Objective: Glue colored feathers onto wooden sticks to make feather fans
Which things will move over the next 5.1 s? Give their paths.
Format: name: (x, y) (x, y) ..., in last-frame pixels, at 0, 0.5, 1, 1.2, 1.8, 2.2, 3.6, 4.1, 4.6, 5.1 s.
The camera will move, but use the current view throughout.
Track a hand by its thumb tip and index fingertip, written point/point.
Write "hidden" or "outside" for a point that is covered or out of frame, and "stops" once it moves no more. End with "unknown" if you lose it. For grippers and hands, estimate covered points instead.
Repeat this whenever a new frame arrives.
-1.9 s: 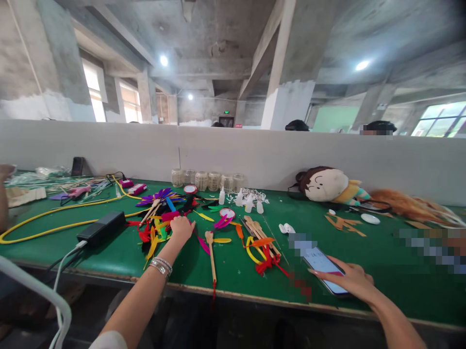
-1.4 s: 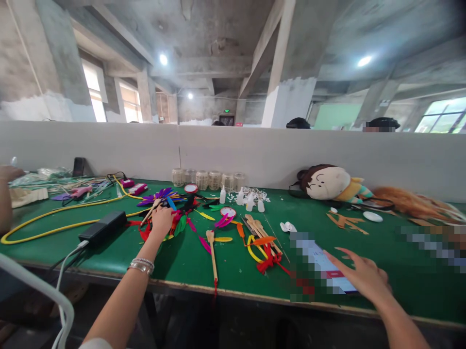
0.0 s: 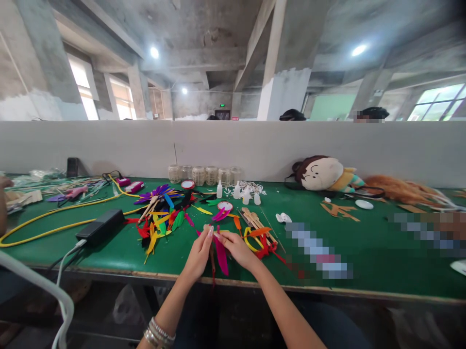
bunch of magenta feathers: (221, 254) (219, 263) (226, 262) (230, 254) (236, 250) (235, 250) (229, 227) (231, 226) (228, 226) (227, 225)
single magenta feather: hidden hidden (202, 242) (211, 233) (212, 237) (194, 229) (186, 224) stops
left hand: (213, 234)/(220, 237) (211, 233)/(209, 242) (191, 224)/(192, 229) (185, 223)/(184, 227) (200, 241)/(194, 237) (189, 237)/(186, 242) (216, 245)/(210, 258) (212, 240)/(207, 250) (212, 238)/(209, 251) (219, 243)/(215, 257)
right hand: (216, 235)/(219, 246) (211, 241)/(216, 254) (217, 245)/(225, 259) (222, 237)/(224, 249) (227, 233)/(230, 245) (225, 234)/(230, 245) (219, 230)/(221, 246) (219, 229)/(218, 241) stops

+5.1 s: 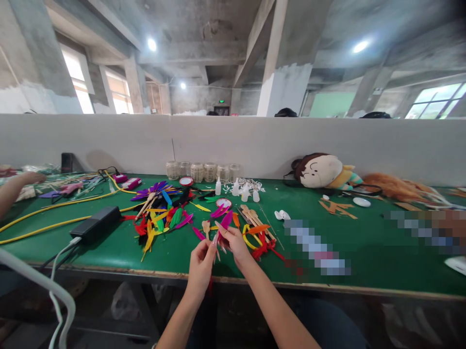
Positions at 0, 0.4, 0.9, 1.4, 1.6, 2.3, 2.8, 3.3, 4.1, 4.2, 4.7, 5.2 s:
bunch of magenta feathers: (226, 222) (224, 221) (223, 221) (237, 216) (244, 213) (241, 212) (243, 210) (245, 209) (240, 207) stops
left hand: (218, 240)/(214, 255) (218, 248)/(217, 262) (213, 250)/(213, 263) (219, 257)/(219, 265) (236, 279)/(228, 284) (212, 236)/(203, 241) (207, 232)/(207, 243) (212, 234)/(210, 237) (214, 239)/(215, 244) (214, 239)/(216, 244) (212, 238)/(218, 239) (212, 238)/(219, 240)

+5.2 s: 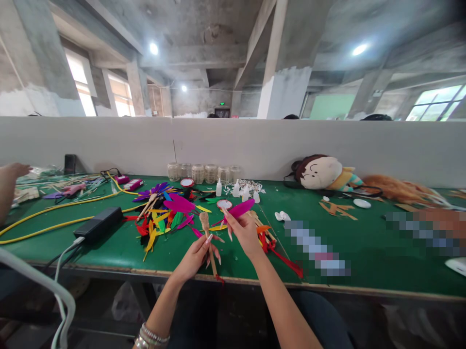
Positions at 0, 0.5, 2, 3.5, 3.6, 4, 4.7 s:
left hand: (213, 238)/(220, 241) (215, 238)/(214, 246) (218, 243)/(217, 253) (217, 243)/(216, 254) stops
right hand: (225, 214)/(224, 224) (220, 218)/(226, 234) (222, 214)/(226, 228) (222, 215)/(228, 229) (219, 217)/(227, 230) (218, 217)/(218, 227) (219, 216)/(213, 217)

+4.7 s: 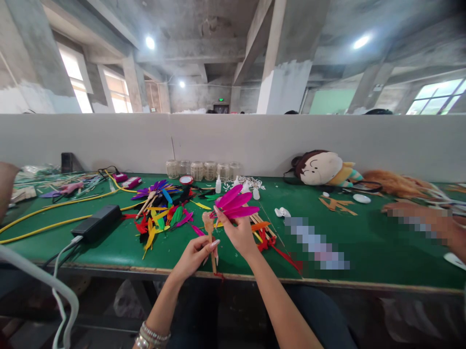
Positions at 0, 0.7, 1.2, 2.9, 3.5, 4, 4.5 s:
wooden fan sticks with red tassel: (211, 239) (211, 239) (211, 239) (204, 232) (204, 233) (192, 232) (199, 234)
bunch of magenta feathers: (244, 211) (244, 212) (243, 213) (170, 213) (168, 217) (166, 215) (176, 201)
left hand: (217, 241)/(215, 253) (217, 242)/(215, 254) (217, 241)/(215, 253) (207, 232)/(211, 229) (206, 231)/(209, 227) (194, 224)/(198, 227) (203, 226)/(206, 230)
right hand: (219, 213)/(213, 214) (219, 214)/(214, 221) (218, 214)/(220, 227) (236, 207)/(231, 218) (220, 223)/(217, 226) (288, 216)/(284, 214) (287, 222)/(287, 208)

